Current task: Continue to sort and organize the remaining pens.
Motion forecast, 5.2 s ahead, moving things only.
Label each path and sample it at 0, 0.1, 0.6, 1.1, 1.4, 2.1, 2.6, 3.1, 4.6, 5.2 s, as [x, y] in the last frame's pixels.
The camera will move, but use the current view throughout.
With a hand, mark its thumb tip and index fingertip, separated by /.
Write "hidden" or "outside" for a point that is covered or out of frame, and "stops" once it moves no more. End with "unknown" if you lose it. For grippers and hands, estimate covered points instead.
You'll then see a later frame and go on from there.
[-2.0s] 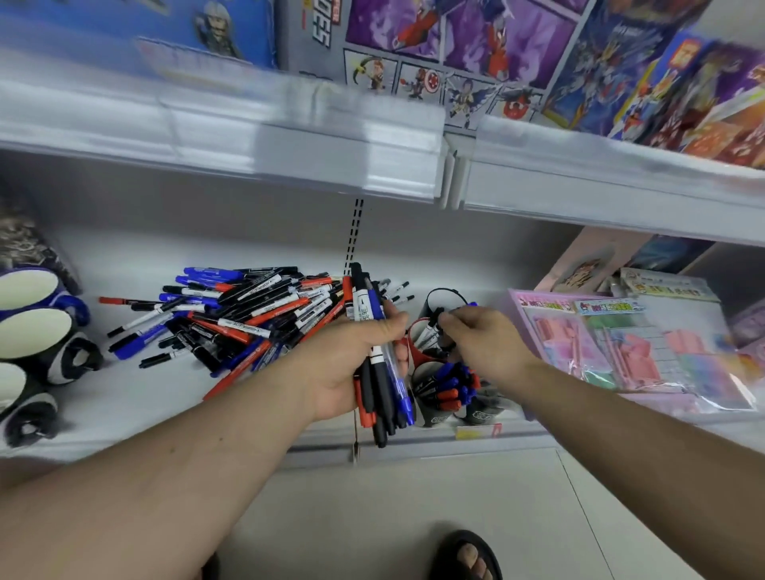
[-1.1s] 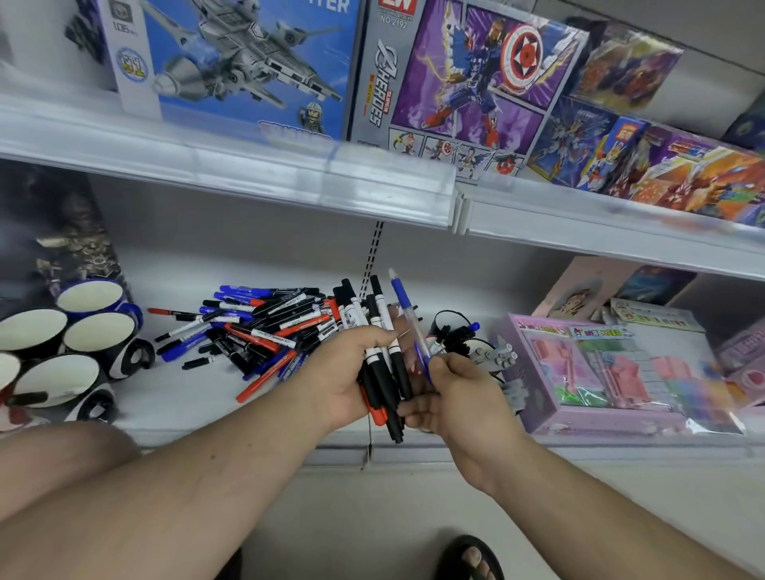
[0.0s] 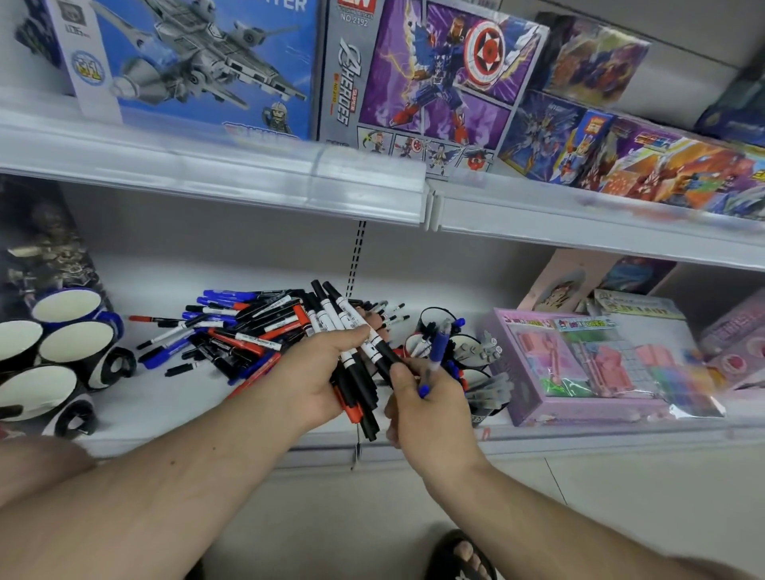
bunch of black and red markers: [345, 361] [347, 367] [328, 355] [336, 353] [333, 353] [276, 314] [228, 303] [256, 311] [331, 329] [279, 330]
blue ballpoint pen: [435, 356] [454, 350] [468, 308] [420, 322] [423, 314] [335, 292] [316, 284] [329, 282] [419, 313] [369, 296]
black and white marker: [366, 334] [375, 334] [453, 327] [425, 350] [425, 346] hidden hidden hidden hidden hidden
few black and white markers: hidden hidden hidden hidden hidden [289, 301] [245, 280] [272, 291] [427, 344] hidden
red marker: hidden hidden hidden hidden hidden hidden hidden hidden [327, 323] [274, 321]
left hand: [373, 333]/[385, 324] [377, 340]/[385, 337] [348, 315]/[354, 327] [353, 323]/[361, 326] [349, 324]/[360, 325] [295, 282]/[309, 264] [241, 262]/[256, 252] [267, 274]/[283, 268] [353, 314]/[368, 306] [302, 308]/[315, 298]
right hand: [397, 365]/[389, 375] [413, 358]/[398, 368] [492, 331]/[485, 340] [438, 339]/[443, 345] [430, 325]/[447, 339] [313, 306]/[307, 350] [280, 313]/[261, 327] [313, 309]/[298, 330] [454, 332]/[453, 333] [374, 315]/[383, 330]

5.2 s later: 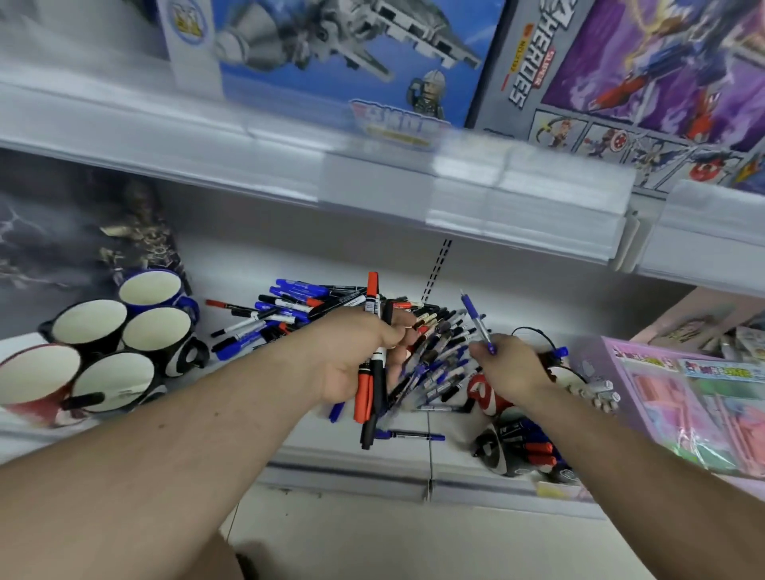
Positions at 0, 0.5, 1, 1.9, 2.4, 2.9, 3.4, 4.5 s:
bunch of black and red markers: [372, 361] [296, 390] [221, 396] outside outside outside [113, 358] [366, 370]
blue ballpoint pen: [479, 325] [331, 361] [251, 413] [68, 361] outside outside outside outside
pair of black and white markers: hidden hidden hidden hidden hidden hidden [93, 373] [377, 381]
red marker: [367, 349] [291, 381] [212, 387] outside outside outside [105, 392] [354, 356]
left hand: [401, 337]/[418, 327] [363, 349]/[336, 368] [293, 359]/[283, 373] [29, 352]/[25, 364] outside outside [156, 254]/[178, 266] [392, 335]/[406, 319]
right hand: [472, 342]/[483, 363] [325, 414]/[318, 423] [290, 380]/[266, 362] [173, 343]/[160, 344] [196, 374]/[188, 375] [211, 372]/[203, 374] [217, 359]/[185, 395] [360, 436]/[362, 427]

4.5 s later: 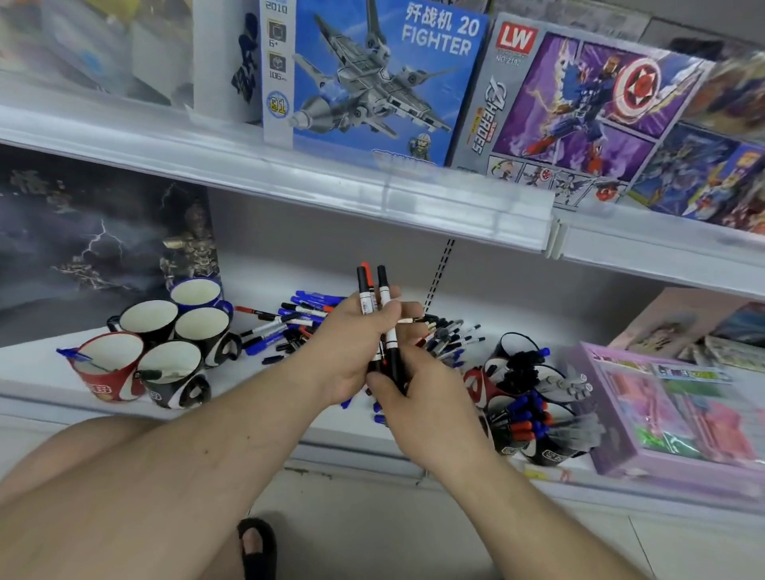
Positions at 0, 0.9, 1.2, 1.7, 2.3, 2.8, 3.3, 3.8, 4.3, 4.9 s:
pair of black and white markers: [386, 329] [540, 343] [531, 371] [513, 368] [503, 372] [523, 356] [523, 356] hidden hidden hidden
red marker: [371, 317] [429, 347] [437, 359] [433, 367] [431, 363] [462, 349] [529, 401] hidden hidden hidden
left hand: [397, 302]/[406, 292] [453, 304]/[453, 322] [445, 320]/[461, 325] [446, 331]/[462, 340] [444, 331]/[460, 336] [446, 327]/[454, 320] [450, 364]/[438, 340] [407, 351]/[402, 331] [377, 350]/[366, 339] [380, 352]/[369, 339]
right hand: [374, 368]/[376, 365] [582, 350]/[571, 337] [554, 355]/[547, 354] [547, 369]/[533, 360] [513, 375]/[500, 365] [482, 356]/[473, 369] [547, 397]/[527, 391] [493, 396]/[486, 392] unknown

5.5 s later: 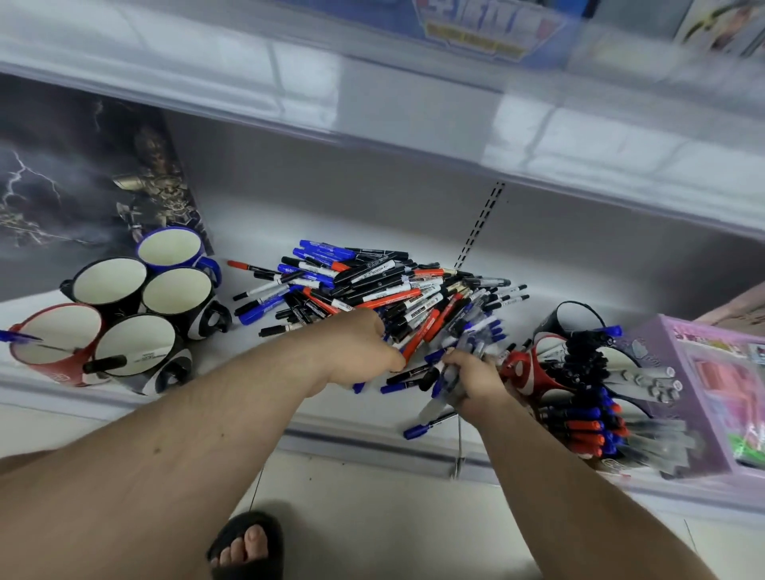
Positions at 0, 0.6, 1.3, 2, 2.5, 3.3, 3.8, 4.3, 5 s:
bunch of clear and blue pens: [454, 377] [436, 384] [461, 397] hidden hidden hidden hidden hidden hidden
clear gel pens with gray tips: hidden hidden [479, 339] [567, 400] [619, 411] [597, 423] [567, 427] [680, 450] [711, 417]
left hand: [402, 360]/[390, 343] [456, 366]/[435, 372] [425, 404]/[416, 399] [539, 351]/[562, 355] [557, 366]/[571, 360] [605, 367]/[609, 367] [569, 372]/[570, 373] [536, 277]/[540, 285] [469, 303]/[467, 303]
right hand: [443, 364]/[459, 359] [407, 316]/[418, 301] [471, 327]/[470, 319] [525, 384]/[485, 340] [570, 390]/[527, 372] [619, 412]/[616, 371] [583, 450]/[590, 380] [604, 365]/[575, 390] [682, 401]/[667, 418]

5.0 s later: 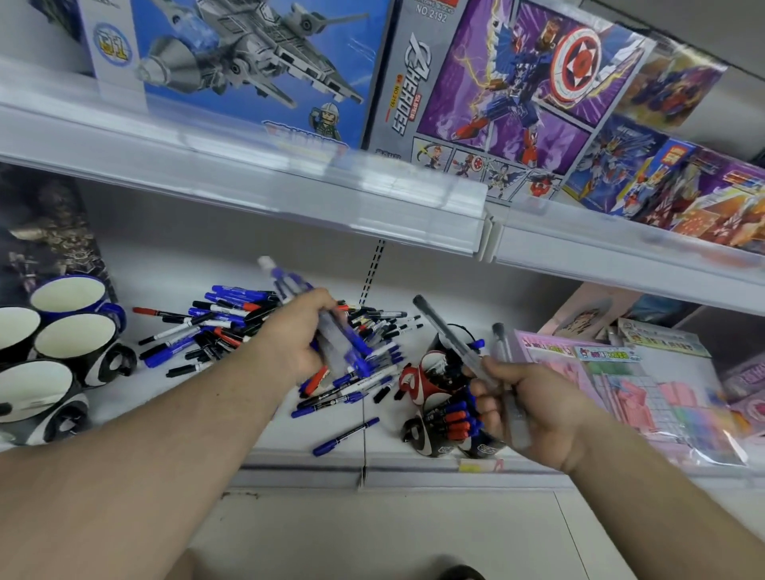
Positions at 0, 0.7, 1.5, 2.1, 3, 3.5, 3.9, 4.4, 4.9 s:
bunch of clear and blue pens: [320, 321] [396, 368] [409, 368] [403, 356] [397, 377] [376, 362] [361, 339] [349, 318] [323, 345]
clear gel pens with gray tips: [484, 371] [444, 388] [448, 401] [451, 370] [508, 403] [496, 416] [496, 424] stops
clear gel pens with blue tips: hidden hidden hidden hidden hidden hidden [369, 356] [357, 312] [378, 303]
left hand: [341, 316]/[335, 313] [430, 364]/[438, 361] [448, 347]/[447, 345] [428, 331]/[425, 338] [418, 375]/[417, 360] [399, 361]/[400, 341] [391, 331]/[388, 332] [398, 308]/[400, 329] [352, 327]/[351, 326]
right hand: [475, 367]/[464, 377] [425, 373]/[400, 373] [438, 426]/[411, 415] [483, 395]/[482, 394] [534, 407]/[522, 402] [510, 411]/[499, 398] [390, 363]/[391, 344] [399, 351]/[379, 343] [415, 345]/[401, 332]

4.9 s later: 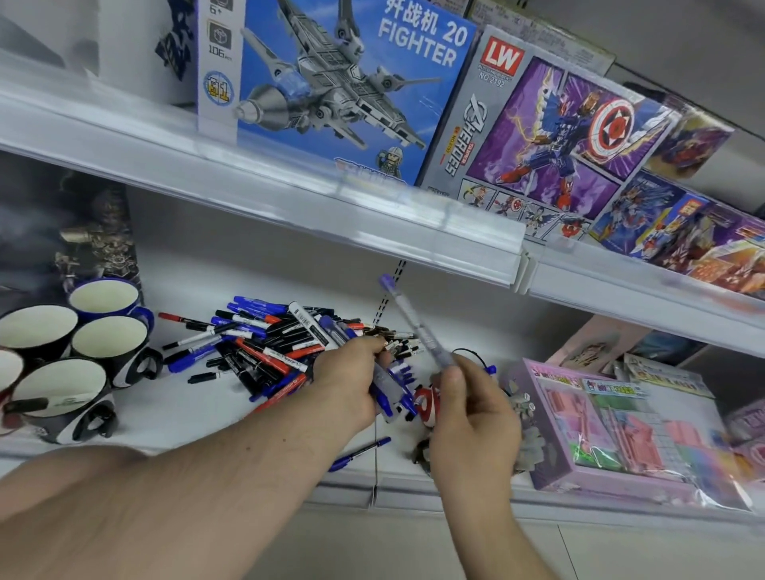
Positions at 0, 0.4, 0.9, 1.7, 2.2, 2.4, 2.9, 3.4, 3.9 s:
bunch of clear and blue pens: [356, 361] [341, 347] [362, 365] [399, 365] [408, 361] [412, 361] [424, 394] [410, 379] [399, 371]
clear gel pens with blue tips: [418, 325] [378, 342] [432, 351] [442, 371] [447, 369] [453, 370] [576, 434] [527, 435] [505, 441]
left hand: [384, 346]/[383, 345] [387, 345]/[382, 349] [392, 333]/[388, 353] [435, 341]/[435, 352] [447, 337]/[443, 345] [450, 343]/[447, 349] [462, 394]/[450, 400] [442, 377]/[435, 373] [427, 363]/[424, 358]
right hand: [452, 366]/[439, 353] [392, 393]/[390, 364] [439, 392]/[421, 396] [472, 410]/[466, 398] [476, 403]/[469, 391] [480, 397]/[469, 388] [617, 445]/[599, 439] [552, 432]/[554, 438] [500, 430]/[495, 430]

